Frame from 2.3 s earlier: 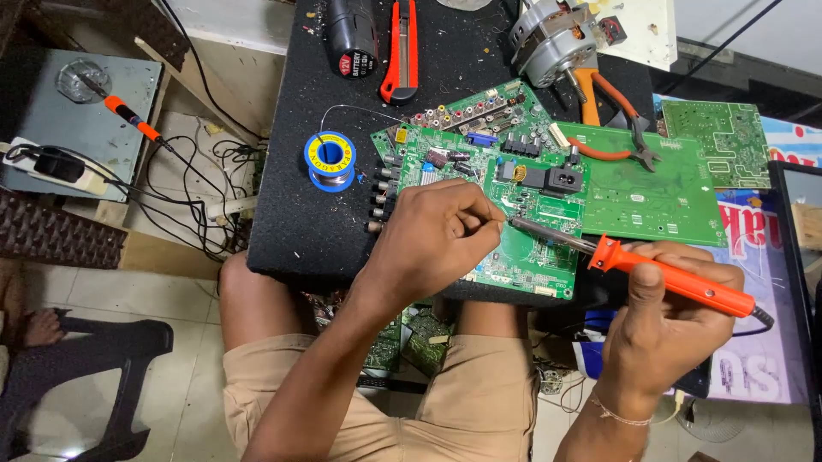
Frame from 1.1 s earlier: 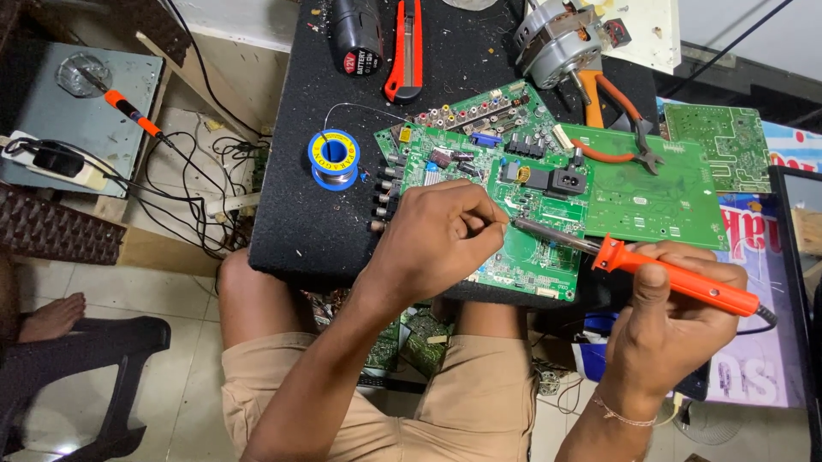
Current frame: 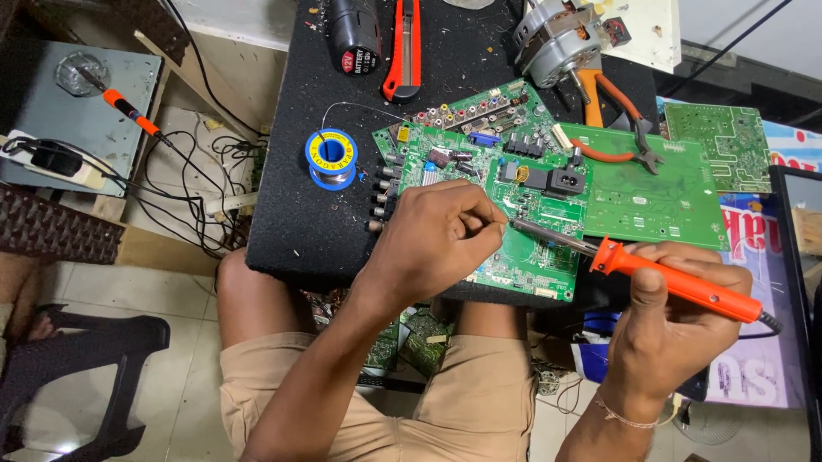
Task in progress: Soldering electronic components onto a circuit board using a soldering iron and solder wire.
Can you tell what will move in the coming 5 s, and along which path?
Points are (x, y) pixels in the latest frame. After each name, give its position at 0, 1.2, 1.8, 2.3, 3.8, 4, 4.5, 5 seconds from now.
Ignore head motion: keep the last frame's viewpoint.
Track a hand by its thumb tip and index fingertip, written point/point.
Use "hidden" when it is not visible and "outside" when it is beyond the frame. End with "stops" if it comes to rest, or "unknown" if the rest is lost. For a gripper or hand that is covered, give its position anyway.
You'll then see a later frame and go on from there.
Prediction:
right hand: (645, 270)/(677, 267) (650, 257)/(677, 256) (650, 253)/(675, 255) (648, 255)/(671, 257) stops

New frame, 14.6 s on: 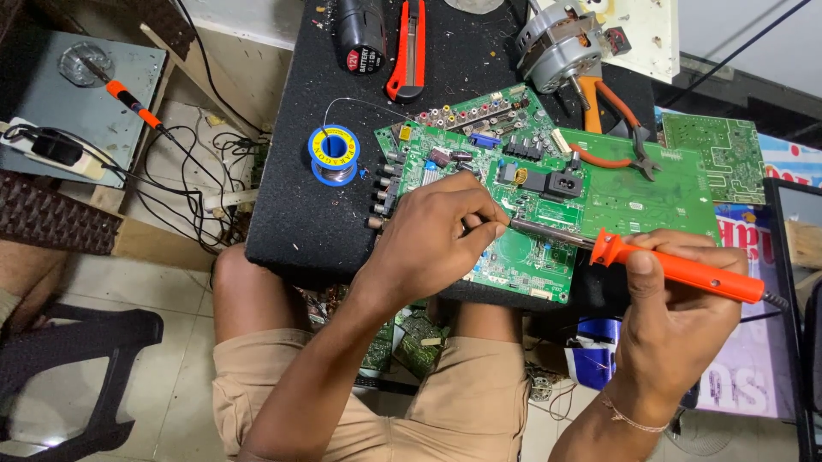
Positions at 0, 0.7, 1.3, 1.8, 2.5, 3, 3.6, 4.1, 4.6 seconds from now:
left hand: (497, 228)/(502, 228) (499, 227)/(503, 228) (500, 227)/(502, 227) (495, 223)/(501, 225) (488, 210)/(491, 206) (490, 214)/(490, 213) (495, 209)/(490, 211) stops
right hand: (641, 246)/(672, 258) (637, 246)/(674, 260) (636, 247)/(671, 258) (639, 248)/(671, 259) (638, 252)/(673, 263) (631, 261)/(678, 263) (630, 262)/(677, 265) (630, 266)/(681, 268) (623, 266)/(671, 268)

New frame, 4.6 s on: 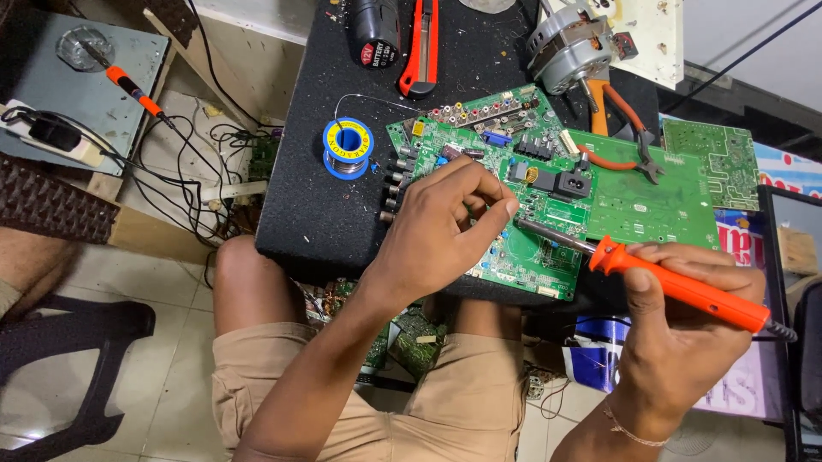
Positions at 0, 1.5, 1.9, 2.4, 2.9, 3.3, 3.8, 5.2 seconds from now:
left hand: (509, 205)/(500, 210) (512, 205)/(516, 204) stops
right hand: (635, 264)/(681, 267) (645, 246)/(680, 265) (645, 248)/(677, 265) (645, 243)/(677, 259) (643, 251)/(675, 268) (640, 250)/(674, 269) (641, 252)/(672, 270) (646, 253)/(677, 271)

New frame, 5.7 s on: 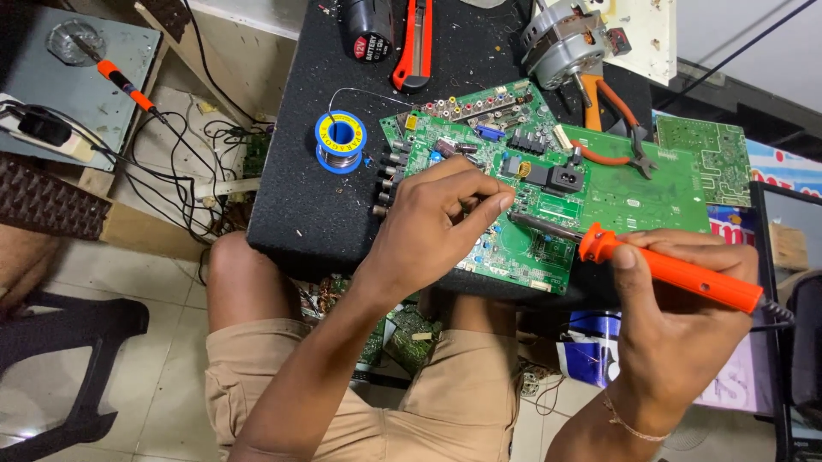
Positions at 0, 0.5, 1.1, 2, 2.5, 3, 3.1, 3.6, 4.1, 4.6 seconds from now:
right hand: (621, 238)/(668, 255) (623, 235)/(665, 248) (634, 243)/(671, 256) (638, 244)/(667, 260) (639, 237)/(664, 252) (627, 253)/(665, 261) (625, 254)/(667, 262) (639, 248)/(666, 257) (640, 250)/(667, 264) (628, 254)/(668, 264)

